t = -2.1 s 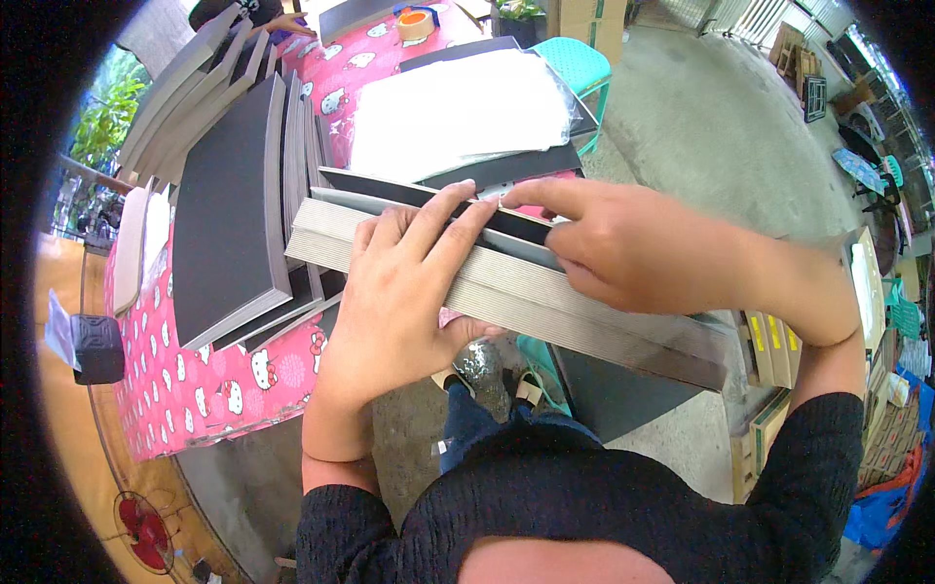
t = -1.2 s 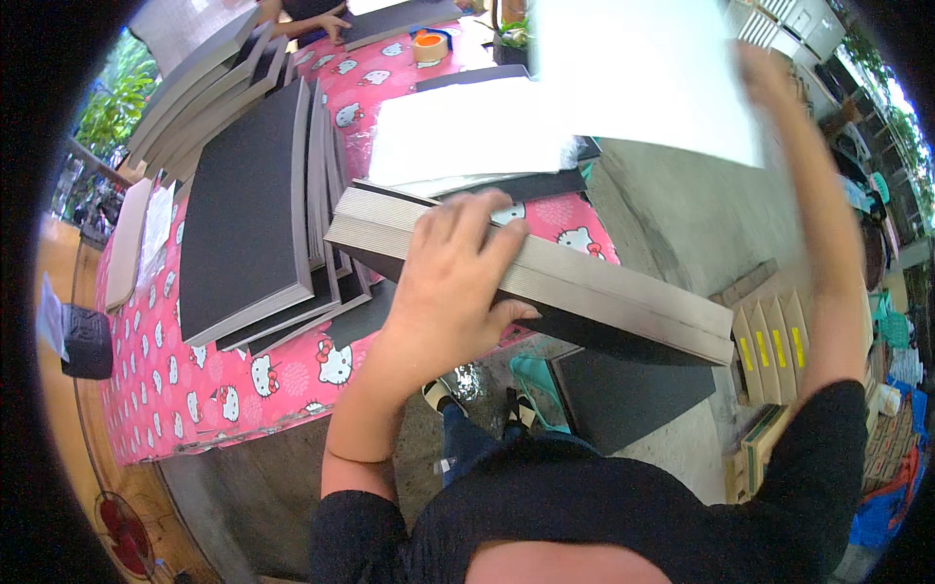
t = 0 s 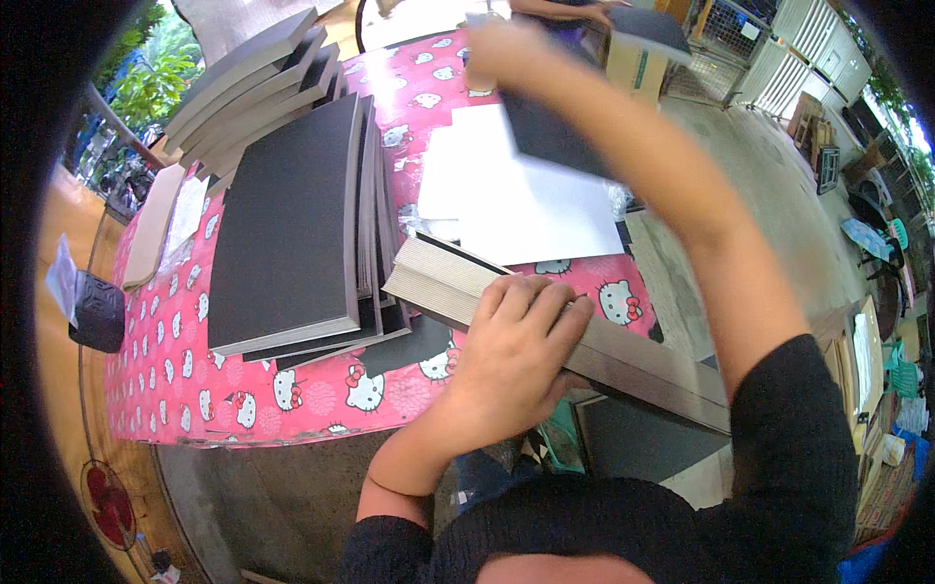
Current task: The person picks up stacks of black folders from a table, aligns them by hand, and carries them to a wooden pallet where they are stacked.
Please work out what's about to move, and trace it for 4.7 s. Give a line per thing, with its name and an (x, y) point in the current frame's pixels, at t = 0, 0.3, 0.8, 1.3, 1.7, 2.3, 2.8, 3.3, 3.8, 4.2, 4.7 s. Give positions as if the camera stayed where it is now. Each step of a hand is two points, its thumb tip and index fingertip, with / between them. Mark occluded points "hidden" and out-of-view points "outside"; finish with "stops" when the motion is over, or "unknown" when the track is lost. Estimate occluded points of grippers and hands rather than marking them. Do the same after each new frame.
stack of black folders: (555, 333) (551, 319) (608, 339) (626, 337) (630, 340) (591, 330) (610, 317) (642, 325) (635, 340) (620, 314) (619, 320)
single black sheet: (552, 134) (527, 179) (539, 176) (637, 280) hidden hidden hidden hidden hidden hidden hidden
left hand: (562, 376)/(592, 301) (582, 376)/(601, 303) (588, 367)/(610, 289) (584, 354)/(642, 263) (558, 353)/(597, 242) (451, 298)/(416, 198) (424, 299)/(413, 227) (510, 356)/(488, 214) (578, 373)/(607, 277) (596, 332)/(625, 256) (579, 340)/(613, 281)
right hand: (474, 71)/(477, 60) (467, 184)/(487, 178) (600, 222)/(605, 223) (731, 326)/(720, 300) (702, 440)/(743, 357) (702, 408)/(727, 349) (700, 378)/(729, 309) (705, 376)/(744, 309) (800, 408)/(780, 310) (656, 290)/(646, 266) (653, 296)/(648, 284)

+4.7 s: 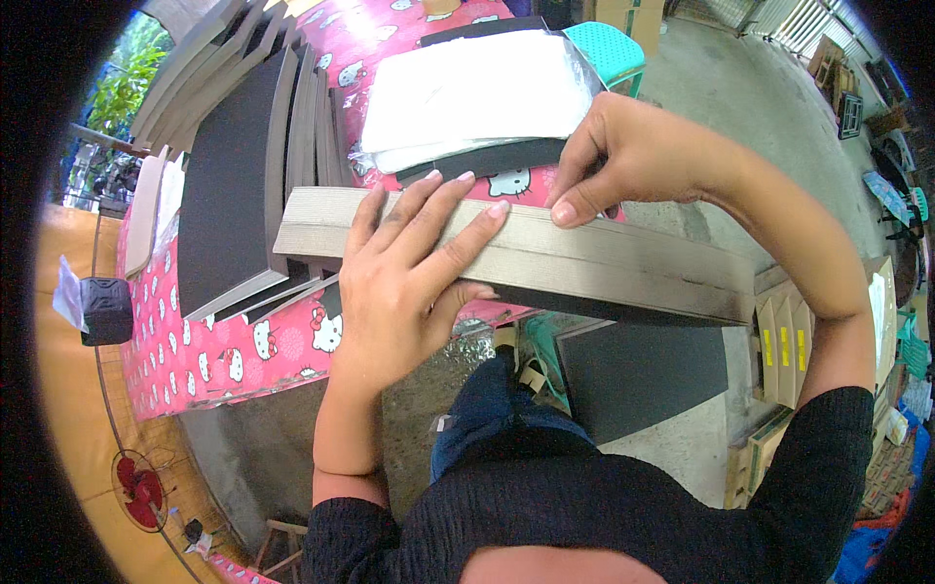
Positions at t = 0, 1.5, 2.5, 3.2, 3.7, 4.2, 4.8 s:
stack of black folders: (519, 255) (488, 218) (489, 233) (488, 233) (491, 239) (487, 242) (484, 245)
left hand: (473, 281)/(500, 207) (466, 288)/(496, 245) (465, 304)/(489, 271) (466, 303)/(491, 275) (465, 308)/(485, 279) (467, 312)/(487, 290) (468, 321)/(487, 297)
right hand: (561, 223)/(565, 208) (558, 230)/(555, 210) (562, 280)/(552, 245) (564, 270)/(553, 244) (572, 260)/(561, 247) (568, 270)/(559, 253) (574, 277)/(563, 259)

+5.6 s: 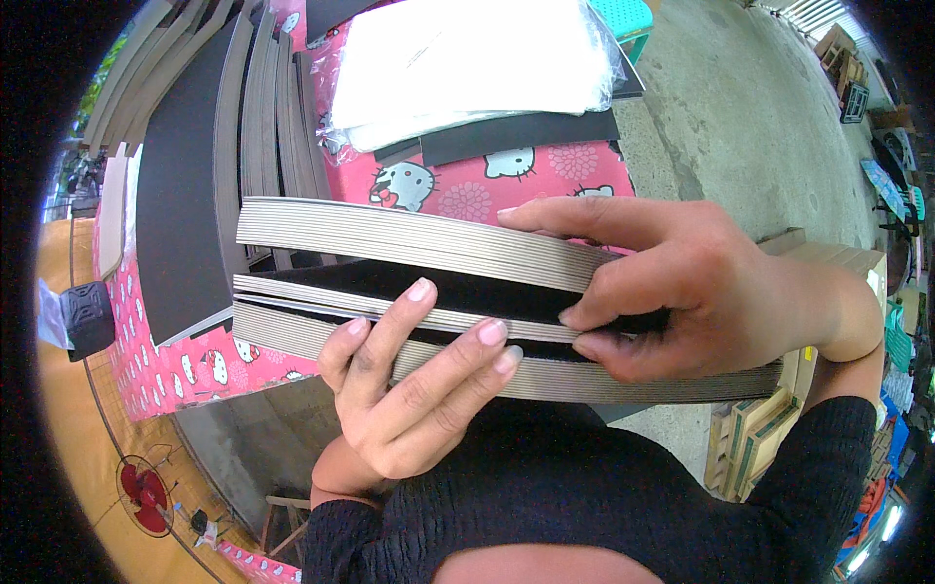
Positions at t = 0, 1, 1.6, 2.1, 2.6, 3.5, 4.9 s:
stack of black folders: (497, 289) (493, 293) (585, 254) (840, 539) outside (114, 159) (226, 175)
thin stack of black folders: hidden hidden (553, 359) (773, 402) (629, 356) hidden hidden
stack of black folders: (621, 412) (621, 412) (621, 412) (621, 412) (621, 412) (621, 412) (649, 366)
left hand: (478, 378)/(502, 355) (482, 379)/(507, 361) (497, 374)/(471, 340) (724, 326)/(705, 280) (627, 316)/(604, 303) (104, 324)/(113, 306) (556, 367)/(545, 362)
right hand: (603, 336)/(599, 321) (601, 346)/(573, 326) (646, 271)/(650, 176) (845, 542)/(863, 533) (765, 524)/(776, 515) (116, 87)/(151, 56) (706, 326)/(710, 330)

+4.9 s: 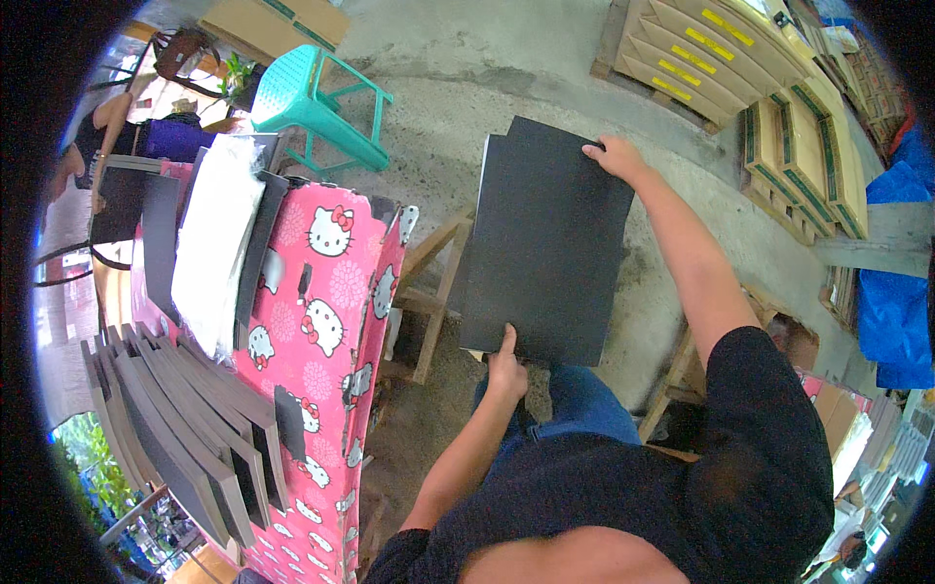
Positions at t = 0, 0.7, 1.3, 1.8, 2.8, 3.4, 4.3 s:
stack of black folders: (544, 245) (553, 268) (549, 275) (556, 263) (553, 270) (551, 261) (549, 258)
left hand: (505, 327)/(510, 328) (458, 325)/(413, 303) (440, 284)/(380, 217) (537, 283)/(543, 220) (540, 291)/(551, 252) (541, 294)/(550, 259) (538, 299)/(550, 264)
right hand: (580, 149)/(598, 145) (664, 264)/(673, 234) (655, 300)/(672, 244) (708, 278)/(702, 214) (584, 245)/(579, 237) (582, 261)/(578, 244) (579, 252)/(575, 241)

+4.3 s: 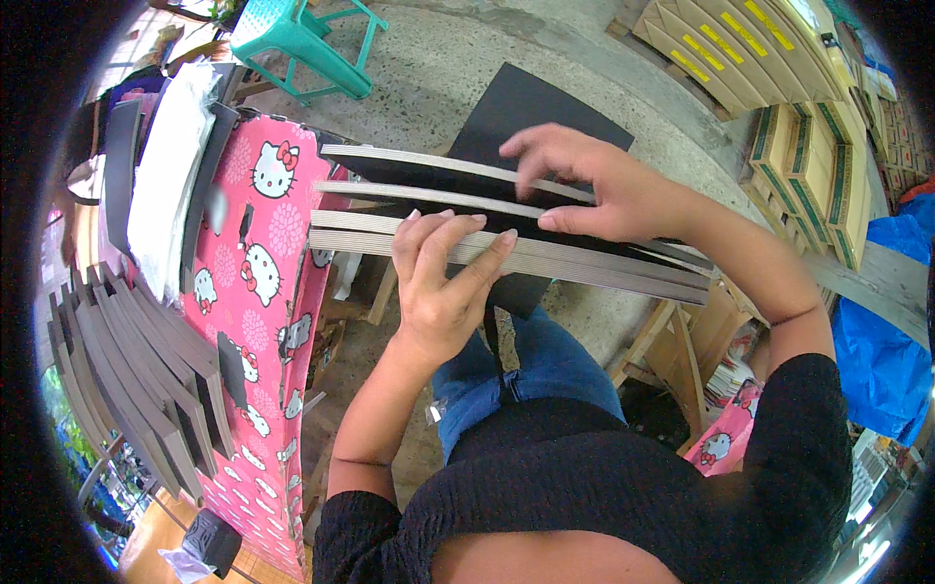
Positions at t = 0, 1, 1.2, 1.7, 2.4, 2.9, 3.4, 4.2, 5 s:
stack of black folders: (511, 226) (510, 225) (510, 224) (511, 222) (506, 226) (505, 230) (484, 205) (835, 206) (125, 461)
thin stack of black folders: hidden hidden hidden hidden hidden hidden (502, 293) (532, 195) (489, 172)
left hand: (490, 273)/(508, 238) (493, 273)/(504, 249) (490, 274)/(503, 255) (491, 270)/(503, 257) (492, 273)/(491, 269) (489, 276)/(490, 273) (496, 303)/(495, 290) (468, 165)/(454, 170) (137, 495)/(139, 478)
right hand: (546, 229)/(544, 215) (549, 256)/(541, 234) (551, 262)/(545, 236) (550, 260)/(547, 237) (552, 271)/(551, 252) (550, 265)/(548, 249) (564, 246)/(537, 158) (904, 343)/(919, 305) (96, 445)/(90, 383)

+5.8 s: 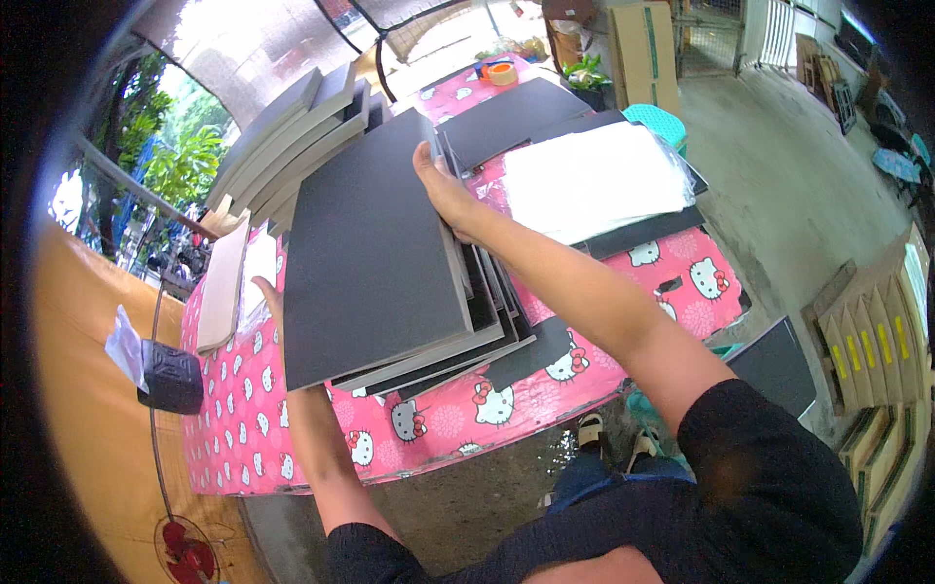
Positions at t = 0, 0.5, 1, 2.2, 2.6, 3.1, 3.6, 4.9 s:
stack of black folders: (373, 255) (406, 175) stops
stack of black folders: hidden hidden (732, 402) (733, 409) (718, 431) (732, 424) (720, 408) (778, 397)
left hand: (257, 273)/(308, 251) (286, 371)/(298, 372) (659, 423)/(658, 424) (692, 370)/(683, 379) (687, 390)/(667, 393) (693, 391)/(648, 387) (681, 386)/(662, 390) (737, 382)/(725, 343)
right hand: (430, 136)/(437, 159) (585, 216)/(580, 179) (787, 348)/(788, 357) (786, 408)/(786, 411) (763, 458)/(765, 465) (782, 433)/(797, 438) (773, 414)/(784, 420) (817, 445)/(828, 422)

